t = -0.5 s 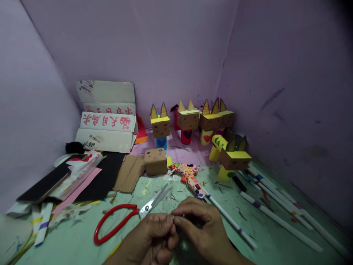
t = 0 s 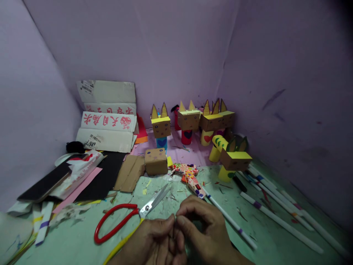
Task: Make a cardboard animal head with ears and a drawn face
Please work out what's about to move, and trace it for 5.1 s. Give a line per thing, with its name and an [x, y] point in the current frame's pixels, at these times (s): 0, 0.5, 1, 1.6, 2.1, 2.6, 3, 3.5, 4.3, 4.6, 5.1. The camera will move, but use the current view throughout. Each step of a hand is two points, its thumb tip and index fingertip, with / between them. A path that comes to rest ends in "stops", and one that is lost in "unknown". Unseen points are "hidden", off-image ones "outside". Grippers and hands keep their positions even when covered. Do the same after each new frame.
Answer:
red and yellow handled scissors: [140, 213] [140, 213] [140, 213] [140, 213] [140, 213] [140, 213] [140, 213] [144, 212] [156, 216] [161, 218] [160, 218]
tiny white paper scrap: [175, 216] [172, 215] [170, 217] [170, 216] [169, 215] [171, 217] [171, 217] [177, 199] hidden hidden hidden
left hand: [176, 214]/[180, 242] [173, 217]/[171, 223] [171, 217]/[172, 229] [167, 214]/[168, 229] [166, 213]/[168, 227] [166, 215]/[169, 229] [165, 211]/[169, 225] [123, 239]/[141, 215] unknown
right hand: [178, 216]/[178, 223] [172, 215]/[172, 220] [168, 220]/[171, 224] [171, 232]/[169, 222] [173, 225]/[167, 221] [172, 221]/[170, 223] [172, 216]/[172, 222] [179, 199]/[180, 204] [181, 202]/[184, 210] stops

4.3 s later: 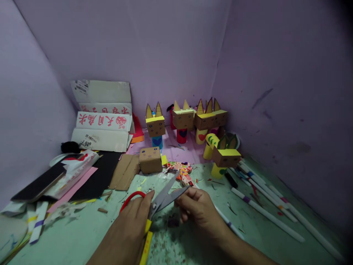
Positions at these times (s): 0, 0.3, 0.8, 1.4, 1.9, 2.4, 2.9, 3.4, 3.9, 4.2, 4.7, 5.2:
red and yellow handled scissors: [148, 212] [152, 213] [151, 213] [129, 199] [133, 199] [128, 199] [127, 200] [133, 202] [145, 211] [157, 218] [159, 214] [160, 214]
right hand: [172, 197]/[175, 205] [172, 200]/[174, 204] [172, 198]/[175, 204] [182, 183]/[182, 186] [177, 209]/[173, 212] [177, 219]/[171, 224] [176, 209]/[176, 220] [176, 196]/[176, 193] [178, 192]/[183, 199] [177, 198]/[187, 201] [176, 196]/[181, 201] [176, 194]/[184, 203]

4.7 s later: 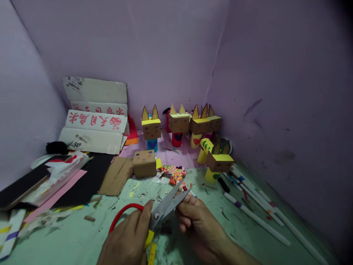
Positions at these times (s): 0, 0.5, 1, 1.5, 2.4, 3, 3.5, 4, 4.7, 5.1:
red and yellow handled scissors: [152, 223] [152, 223] [152, 223] [151, 223] hidden [96, 198] stops
cardboard animal head with blue eyes: [145, 163] [145, 163] [145, 163] [145, 163] [145, 163] [145, 163] [144, 161] [143, 191] [149, 198] [150, 200]
right hand: [170, 203]/[176, 208] [171, 200]/[179, 210] [174, 198]/[177, 212] [173, 198]/[176, 211] [171, 198]/[170, 203] [181, 190]/[177, 184] [189, 179]/[184, 172] [184, 179]/[194, 165] [188, 187]/[177, 177] [165, 205]/[152, 194]

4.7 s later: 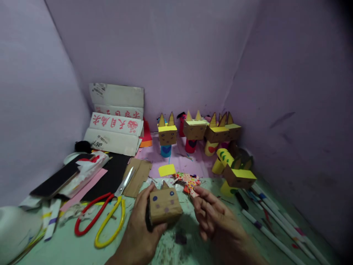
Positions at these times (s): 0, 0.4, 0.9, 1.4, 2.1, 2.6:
cardboard animal head with blue eyes: [165, 206] [166, 210] [167, 209] [167, 210] [166, 210] [157, 208]
left hand: [158, 220]/[151, 187] [162, 222]/[157, 191] [158, 223]/[159, 192] [161, 224]/[161, 195] [163, 225]/[159, 195] [153, 220]/[149, 194]
right hand: [207, 204]/[194, 190] [183, 219]/[168, 202] [171, 237]/[165, 208] [182, 230]/[168, 207] [193, 201]/[190, 197] [191, 188]/[195, 194]

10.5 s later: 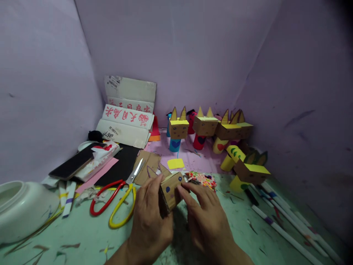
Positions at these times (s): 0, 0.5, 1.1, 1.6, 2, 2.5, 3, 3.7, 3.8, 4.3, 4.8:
cardboard animal head with blue eyes: [172, 191] [172, 190] [175, 190] [178, 193] [179, 194] [179, 195] [178, 192] [187, 189] [187, 189] [182, 192] [181, 194]
left hand: [164, 200]/[162, 176] [164, 201]/[161, 177] [169, 204]/[167, 175] [171, 207]/[172, 179] [170, 210]/[173, 178] [171, 208]/[174, 179] [175, 205]/[167, 176] unknown
right hand: [192, 211]/[177, 188] [195, 208]/[179, 185] [188, 215]/[181, 187] [194, 212]/[180, 187] [195, 211]/[179, 189] [190, 202]/[178, 187] [199, 206]/[193, 181] [190, 203]/[199, 165] [190, 201]/[200, 165] [189, 206]/[198, 171] [199, 192]/[199, 193]

